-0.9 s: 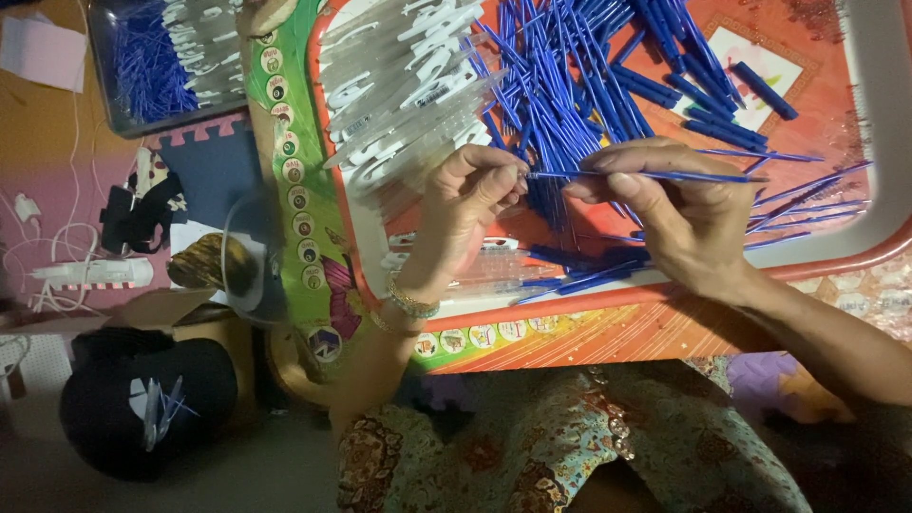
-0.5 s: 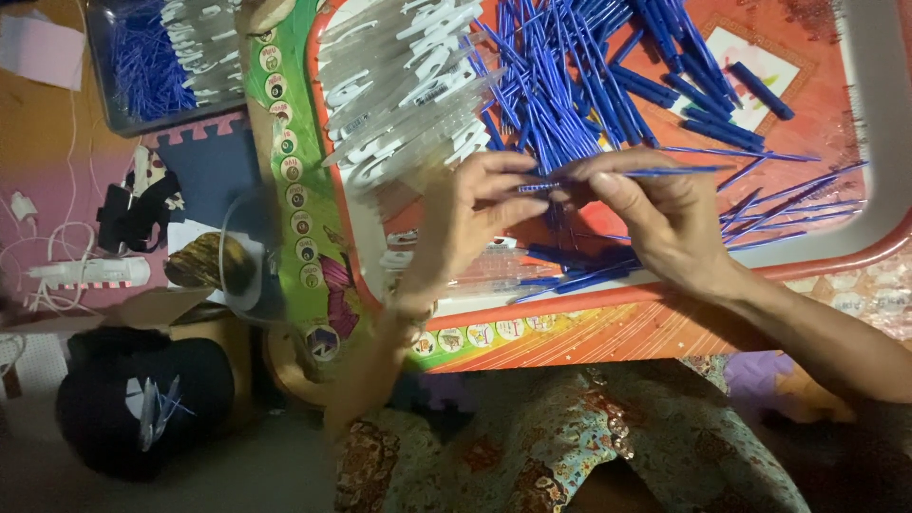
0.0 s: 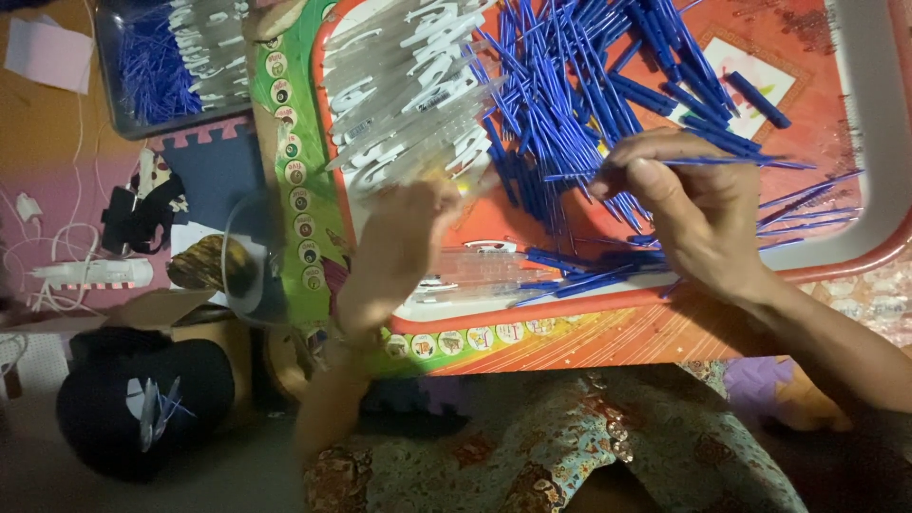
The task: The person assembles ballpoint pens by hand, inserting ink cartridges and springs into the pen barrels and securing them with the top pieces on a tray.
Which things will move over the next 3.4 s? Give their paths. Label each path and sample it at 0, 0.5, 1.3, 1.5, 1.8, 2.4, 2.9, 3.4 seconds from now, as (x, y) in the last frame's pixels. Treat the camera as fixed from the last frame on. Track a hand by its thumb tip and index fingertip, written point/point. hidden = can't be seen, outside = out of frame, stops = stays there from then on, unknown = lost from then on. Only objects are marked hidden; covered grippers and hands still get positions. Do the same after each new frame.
blue ink cartridge: (665, 162) (658, 197) (617, 196) (615, 197) (615, 193) (600, 197) (564, 195) (566, 202)
small metal spring: (563, 177) (555, 199) (580, 195) (576, 195) (572, 191) (555, 195) stops
clear pen barrel with white clip: (453, 177) (447, 160) (500, 172) (502, 176) (504, 185) (510, 199) (509, 189) (439, 157)
left hand: (459, 200)/(448, 218) (436, 149)/(441, 133) (538, 191)/(558, 182) (540, 192)/(535, 210) (543, 195)/(500, 221) (556, 209)/(559, 195) (553, 205)/(557, 186) (388, 125)/(418, 104)
right hand: (636, 169)/(615, 165) (628, 198)/(615, 196) (645, 211)/(627, 180) (654, 207)/(629, 181) (671, 194)/(632, 184) (663, 196)/(622, 186) (632, 213)/(586, 195) (630, 210)/(584, 195)

